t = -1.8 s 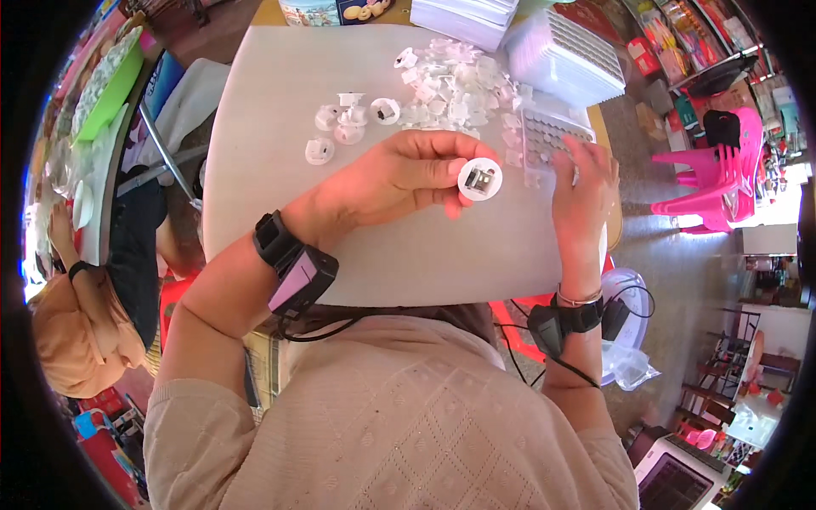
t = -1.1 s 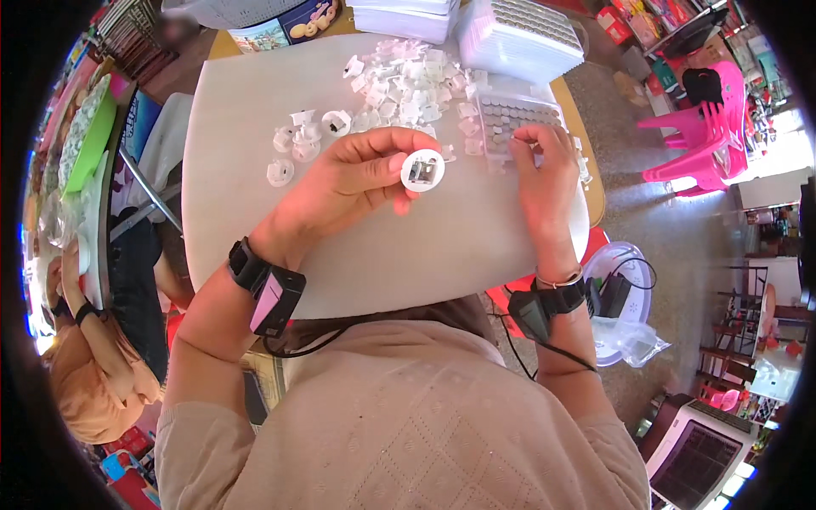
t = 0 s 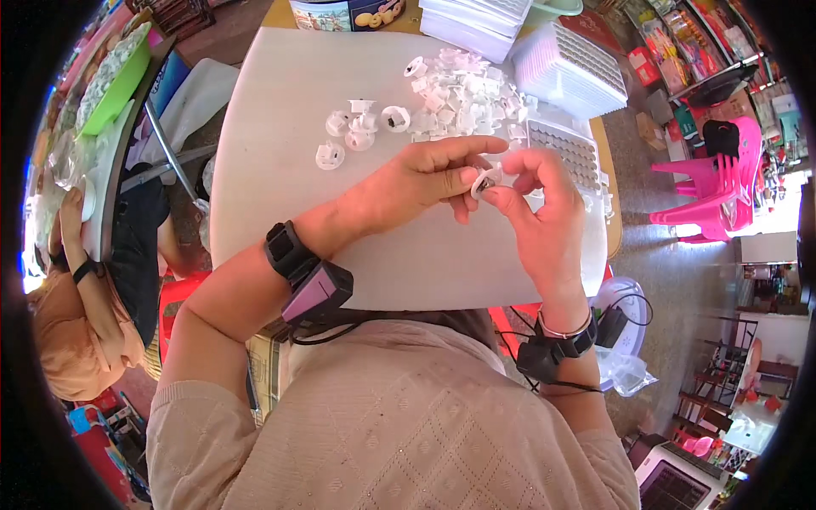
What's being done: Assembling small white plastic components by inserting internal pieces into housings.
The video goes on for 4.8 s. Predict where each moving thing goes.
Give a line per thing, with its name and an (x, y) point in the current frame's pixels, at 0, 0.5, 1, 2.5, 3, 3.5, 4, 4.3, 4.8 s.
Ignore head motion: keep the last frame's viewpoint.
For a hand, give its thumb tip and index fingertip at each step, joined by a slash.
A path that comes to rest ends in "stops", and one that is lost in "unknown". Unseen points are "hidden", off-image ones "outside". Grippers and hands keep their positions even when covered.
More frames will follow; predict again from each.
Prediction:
round white plastic housing: (485, 182) (482, 193) (484, 172) (486, 177) (485, 134) (470, 125) (478, 134) (473, 142) (481, 150)
small white plastic battery cover: hidden hidden hidden hidden hidden hidden (489, 187) (486, 184) (495, 157)
left hand: (479, 173)/(501, 151) (480, 180)/(499, 162) (478, 158)/(493, 155) (472, 154)/(492, 163) (465, 129)/(489, 125) (443, 118)/(474, 109) (447, 127)/(475, 130) (448, 130)/(473, 142) (457, 140)/(485, 137)
right hand: (497, 187)/(502, 167) (498, 195)/(493, 174) (494, 183)/(494, 152) (495, 179)/(504, 158) (533, 154)/(529, 143) (501, 179)/(504, 175) (500, 195)/(501, 184) (503, 192)/(500, 183) (513, 174)/(517, 162)

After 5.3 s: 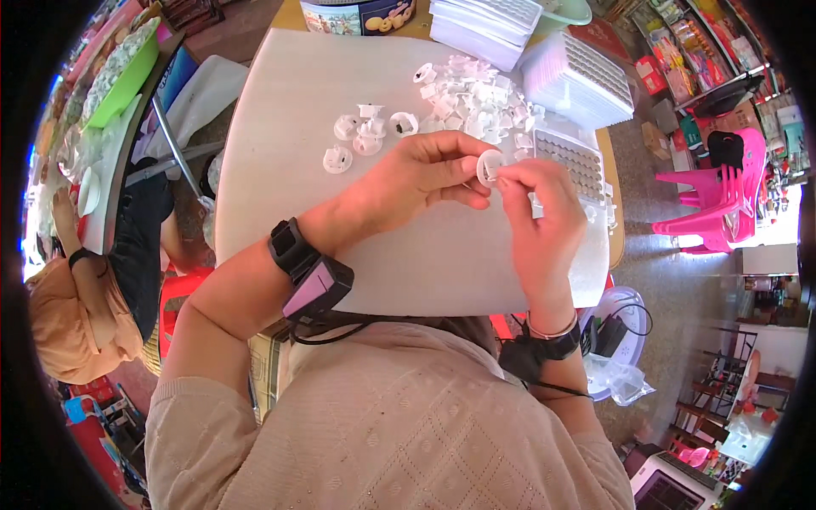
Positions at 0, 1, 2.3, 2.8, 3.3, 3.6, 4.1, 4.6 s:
round white plastic housing: (337, 159) (337, 159) (327, 161) (458, 128) (493, 131) (476, 136) (481, 133) (482, 128)
left hand: (474, 160)/(497, 154) (473, 169)/(476, 161) (335, 163)/(331, 142) (439, 114)/(462, 123) (473, 123)/(491, 121) (457, 123)/(476, 125) (463, 118)/(482, 121) (466, 111)/(484, 119)
right hand: (507, 187)/(511, 171) (489, 179)/(490, 174) (497, 122)/(486, 116) (499, 129)/(486, 121) (509, 126)/(500, 116) (519, 123)/(515, 119) (552, 142)/(550, 143) (550, 145)/(550, 143)

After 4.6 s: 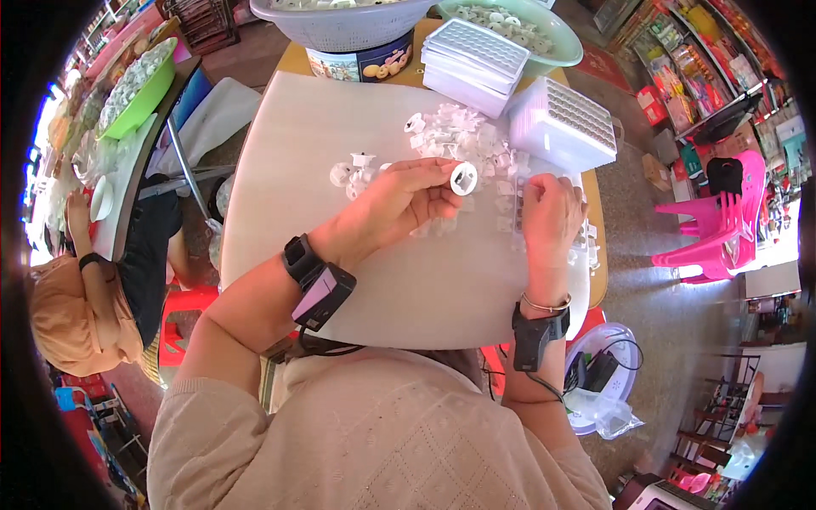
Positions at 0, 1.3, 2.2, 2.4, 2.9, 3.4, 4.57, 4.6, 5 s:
silver button battery: hidden hidden hidden (505, 167) (469, 185) hidden hidden hidden hidden
left hand: (448, 162)/(466, 169) (456, 175)/(471, 179) (451, 167)/(470, 171) (450, 165)/(469, 170) (453, 172)/(470, 174) (457, 183)/(469, 179) (459, 178)/(474, 181) (459, 178)/(473, 181) (450, 167)/(470, 170)
right hand: (535, 189)/(536, 187) (476, 185)/(480, 182) (529, 182)/(530, 185) (508, 175)/(515, 176) (480, 189)/(484, 189) (476, 195)/(475, 177) (476, 195)/(477, 175) (475, 195)/(477, 175) (466, 195)/(477, 176)

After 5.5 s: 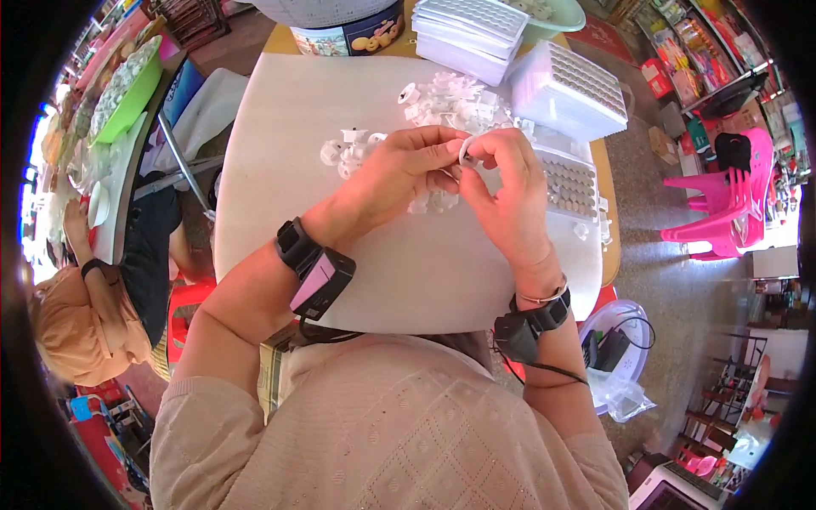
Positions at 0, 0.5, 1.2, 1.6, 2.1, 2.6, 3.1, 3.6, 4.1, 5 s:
round white plastic housing: (468, 152) (461, 158) (441, 113) (444, 114) (468, 134) (458, 123) (450, 117) (457, 123) (470, 144) (469, 144)
small white plastic battery cover: hidden hidden hidden (475, 159) (490, 143) (471, 144) (470, 142) (482, 148) (475, 146) (469, 146)
left hand: (453, 141)/(472, 142) (449, 136)/(470, 145) (426, 113)/(442, 109) (430, 116)/(443, 114) (449, 133)/(467, 125) (437, 128)/(456, 124) (431, 120)/(447, 115) (438, 124)/(456, 119) (454, 142)/(473, 131) (456, 144)/(464, 135)
right hand: (469, 171)/(475, 154) (477, 157)/(477, 142) (479, 170)/(481, 163) (483, 168)/(483, 156) (488, 153)/(497, 132) (480, 160)/(477, 133) (490, 156)/(483, 139) (499, 154)/(493, 143) (493, 153)/(490, 144) (487, 157)/(485, 141)

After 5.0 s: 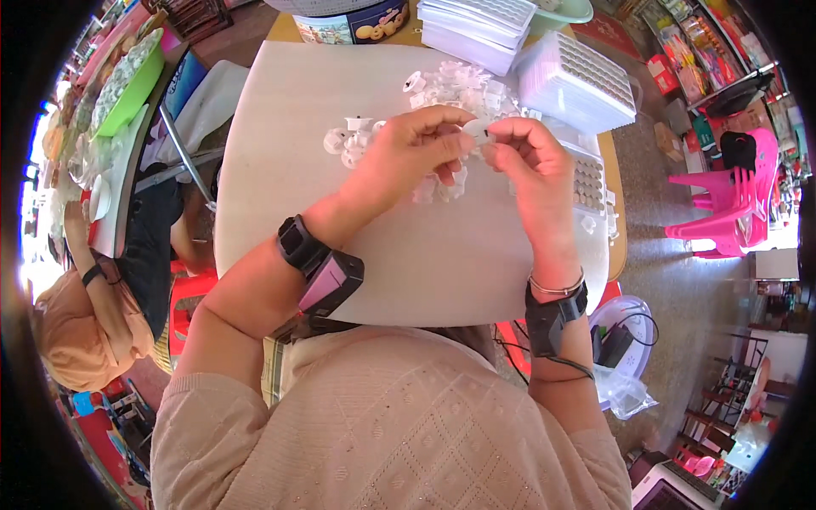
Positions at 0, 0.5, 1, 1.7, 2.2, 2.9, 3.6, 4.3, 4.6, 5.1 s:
round white plastic housing: (478, 134) (477, 139) (474, 139) (475, 147) (469, 151) hidden hidden hidden hidden hidden
round white plastic housing: (380, 129) (380, 129) (380, 129) (380, 129) (380, 129) (380, 129) (400, 127) (479, 127) (476, 120) (485, 131)
left hand: (465, 133)/(472, 124) (467, 146)/(473, 130) (465, 145)/(469, 134) (465, 144)/(464, 142) (464, 146)/(464, 144) (477, 8)/(473, 8) (397, 120)/(401, 111) (462, 126)/(479, 107) (467, 123)/(480, 108) (467, 124)/(485, 119)
right hand: (496, 147)/(494, 130) (487, 146)/(487, 141) (485, 149)/(485, 140) (487, 149)/(489, 145) (488, 140)/(484, 147) (476, 139)/(474, 144) (478, 138)/(479, 138) (503, 134)/(492, 133) (500, 130)/(491, 134) (571, 147)/(564, 137)

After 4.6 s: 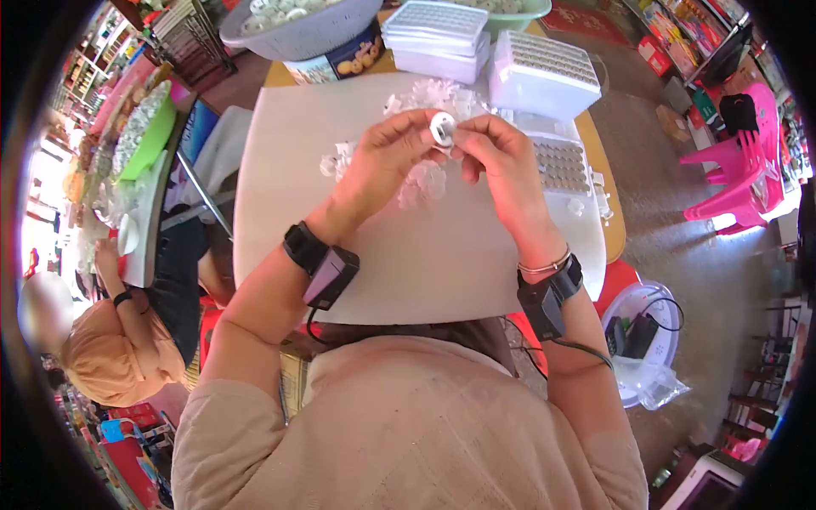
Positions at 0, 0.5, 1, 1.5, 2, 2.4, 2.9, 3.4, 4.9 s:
round white plastic housing: (442, 129) (453, 137) (454, 137) (471, 154) (479, 175) (482, 187) (469, 162) (475, 167) (474, 200)
silver button battery: hidden hidden hidden (523, 170) (477, 176) hidden hidden hidden hidden
left hand: (433, 133)/(446, 118) (432, 133)/(451, 126) (433, 135)/(452, 128) (449, 152)/(474, 147) (460, 169)/(488, 165) (463, 183)/(490, 177) (450, 157)/(474, 152) (455, 166)/(481, 162) (461, 196)/(487, 190)
right hand: (463, 133)/(458, 138) (530, 134)/(524, 126) (535, 173)/(533, 166) (529, 175)/(530, 171) (485, 182)/(489, 176) (487, 189)/(494, 176) (533, 179)/(536, 173) (518, 177)/(522, 172) (482, 204)/(485, 192)

